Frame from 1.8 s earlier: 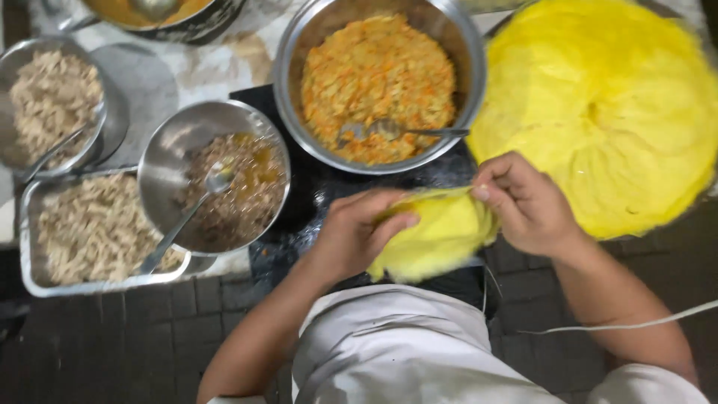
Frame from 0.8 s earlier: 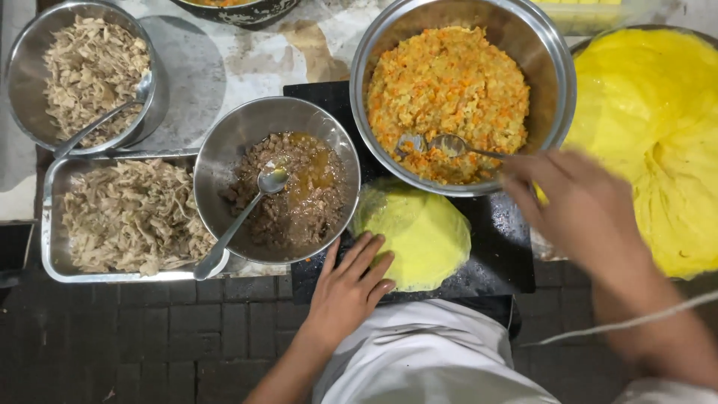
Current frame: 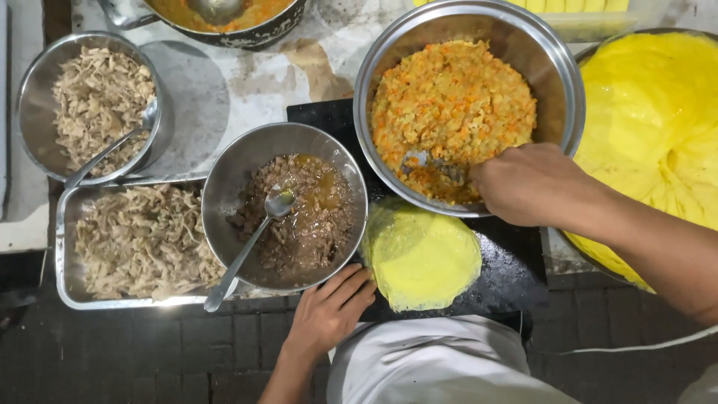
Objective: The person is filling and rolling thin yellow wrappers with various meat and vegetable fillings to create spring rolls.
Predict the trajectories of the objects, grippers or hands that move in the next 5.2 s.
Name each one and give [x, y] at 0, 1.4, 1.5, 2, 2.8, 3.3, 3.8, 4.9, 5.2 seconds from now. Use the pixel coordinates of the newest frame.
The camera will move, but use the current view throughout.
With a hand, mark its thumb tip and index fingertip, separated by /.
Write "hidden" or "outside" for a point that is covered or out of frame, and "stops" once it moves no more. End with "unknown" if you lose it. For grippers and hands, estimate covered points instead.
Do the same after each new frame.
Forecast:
metal spoon with patterned handle: [462, 175] [451, 267] [449, 270] [457, 271] [481, 268] [495, 157] [464, 171] stops
left hand: [374, 294]/[373, 287] [413, 293]/[414, 277] [418, 288]/[418, 271] [423, 288]/[423, 277] [426, 287]/[428, 276] [433, 289]/[428, 265] [418, 291]/[412, 264] [379, 298]/[387, 280] [368, 303]/[379, 282]
right hand: [500, 186]/[502, 201] [476, 278]/[468, 274] [474, 285]/[467, 281] [477, 287]/[467, 282] [501, 288]/[492, 279] [514, 171]/[514, 167] [433, 289]/[426, 272] [370, 262]/[342, 254] [317, 231]/[319, 236]

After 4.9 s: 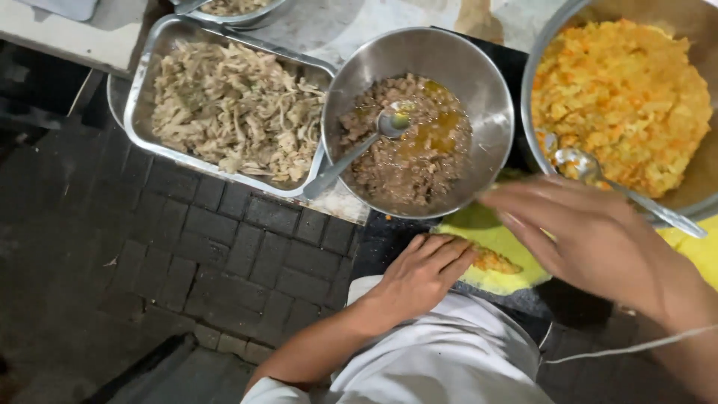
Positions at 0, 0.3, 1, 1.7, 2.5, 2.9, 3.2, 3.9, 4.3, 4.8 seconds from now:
portion of brown minced meat: hidden hidden hidden hidden [420, 215] [422, 212] [496, 237] [493, 245] [504, 254] [498, 255]
left hand: [458, 263]/[475, 250] [456, 263]/[473, 247] [452, 257]/[462, 245] [424, 232]/[429, 218] [427, 228]/[431, 219] [434, 237]/[438, 224] [439, 239]/[444, 227] [498, 253]/[510, 250] [519, 256]/[527, 251] [496, 247]/[507, 244]
right hand: [507, 223]/[482, 203] [446, 170]/[436, 177] [415, 207]/[404, 204] [440, 213]/[421, 220] [450, 213]/[452, 235] [435, 206]/[412, 217] [527, 238]/[490, 214] [525, 264]/[505, 243] [529, 266]/[523, 248] [537, 264]/[528, 250]

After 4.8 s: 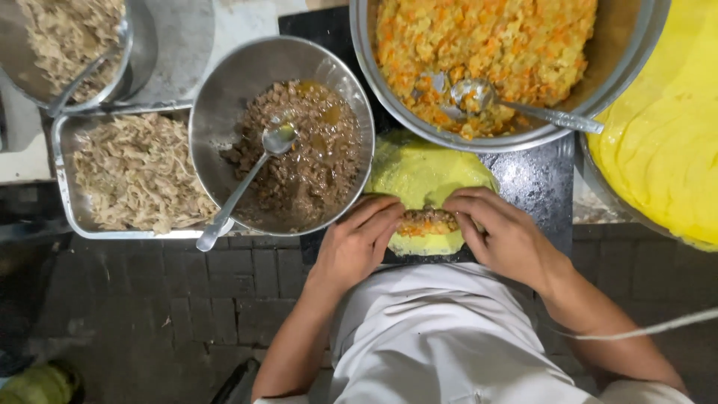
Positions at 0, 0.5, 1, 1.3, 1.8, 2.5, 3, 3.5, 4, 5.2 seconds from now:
portion of brown minced meat: [426, 217] [420, 213] [420, 213] [420, 213] [420, 213] [442, 215] [437, 215] [433, 215] [422, 212] [429, 211]
left hand: [399, 218]/[409, 211] [377, 231]/[398, 210] [369, 233]/[379, 223] [362, 236]/[368, 221] [368, 233]/[368, 217] [422, 217]/[433, 215] [433, 224]/[438, 222] [426, 219]/[430, 228] [398, 220]/[400, 233] [407, 225]/[418, 222]
right hand: [456, 216]/[440, 206] [434, 215]/[420, 204] [363, 172]/[363, 179] [336, 188]/[349, 185] [325, 177]/[320, 180] [455, 223]/[447, 207] [438, 224]/[435, 211] [440, 229]/[436, 222] [462, 226]/[457, 220] [440, 216]/[431, 200]

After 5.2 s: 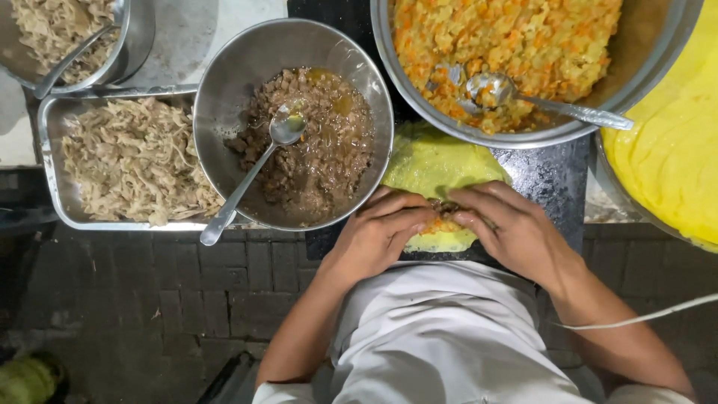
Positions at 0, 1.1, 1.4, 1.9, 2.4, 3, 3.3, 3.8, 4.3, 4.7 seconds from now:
portion of brown minced meat: [443, 208] [420, 214] [428, 216] [428, 213] [424, 212] [428, 211] [428, 211] [428, 211] hidden hidden
left hand: [421, 221]/[433, 219] [397, 223]/[405, 206] [416, 223]/[426, 203] [403, 218]/[421, 194] [400, 217]/[413, 203] [418, 251]/[413, 248] [425, 241]/[423, 242] [435, 237]/[425, 238] [430, 210]/[429, 202] [415, 185]/[414, 170]
right hand: [454, 213]/[446, 196] [448, 209]/[426, 204] [436, 217]/[426, 209] [453, 222]/[447, 205] [441, 230]/[440, 226] [436, 230]/[426, 220] [448, 249]/[448, 242] [438, 252]/[451, 236] [447, 214]/[450, 204] [471, 185]/[468, 174]

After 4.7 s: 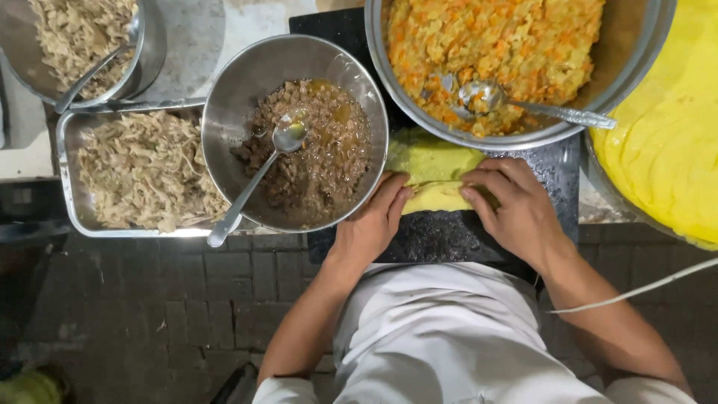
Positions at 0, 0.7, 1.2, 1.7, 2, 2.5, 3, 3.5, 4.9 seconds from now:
left hand: [412, 191]/[412, 177] [434, 223]/[434, 201] [383, 219]/[384, 213] [422, 226]/[431, 213] [423, 221]/[435, 208] [426, 190]/[420, 144] [424, 211]/[423, 184] [425, 173]/[408, 154] [422, 185]/[413, 168]
right hand: [467, 191]/[464, 181] [444, 222]/[436, 195] [494, 216]/[499, 212] [445, 221]/[434, 210] [446, 220]/[434, 200] [448, 183]/[458, 153] [450, 205]/[446, 180] [457, 166]/[469, 151] [454, 189]/[450, 165]

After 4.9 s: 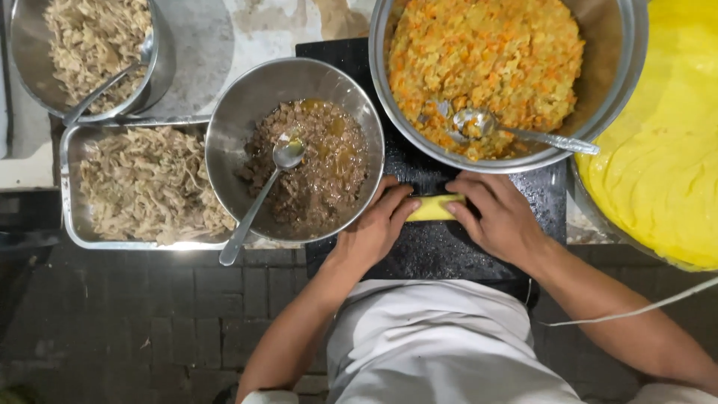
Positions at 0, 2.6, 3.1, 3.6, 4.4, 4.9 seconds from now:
thin yellow spring roll wrapper: [433, 208] outside outside stops
thin yellow spring roll wrapper: hidden hidden hidden hidden [682, 81] [707, 77]
right hand: [450, 208]/[447, 186] outside outside outside outside outside/[713, 106]

